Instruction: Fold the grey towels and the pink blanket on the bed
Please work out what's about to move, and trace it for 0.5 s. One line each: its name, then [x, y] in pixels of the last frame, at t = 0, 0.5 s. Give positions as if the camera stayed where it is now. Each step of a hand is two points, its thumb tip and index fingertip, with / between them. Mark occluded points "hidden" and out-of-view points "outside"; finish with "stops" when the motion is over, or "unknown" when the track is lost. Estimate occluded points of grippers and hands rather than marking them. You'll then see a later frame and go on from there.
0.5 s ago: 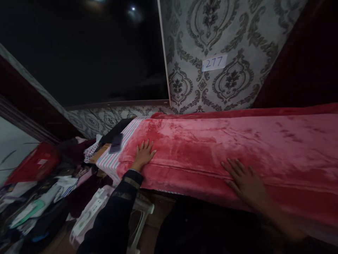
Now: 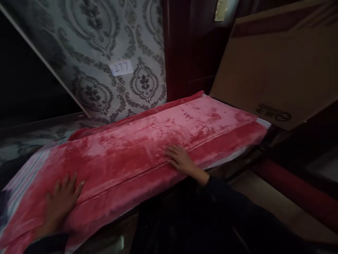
pink plush blanket: [148, 150] [154, 145]
right hand: [167, 160]/[162, 152] [200, 147]/[193, 143]

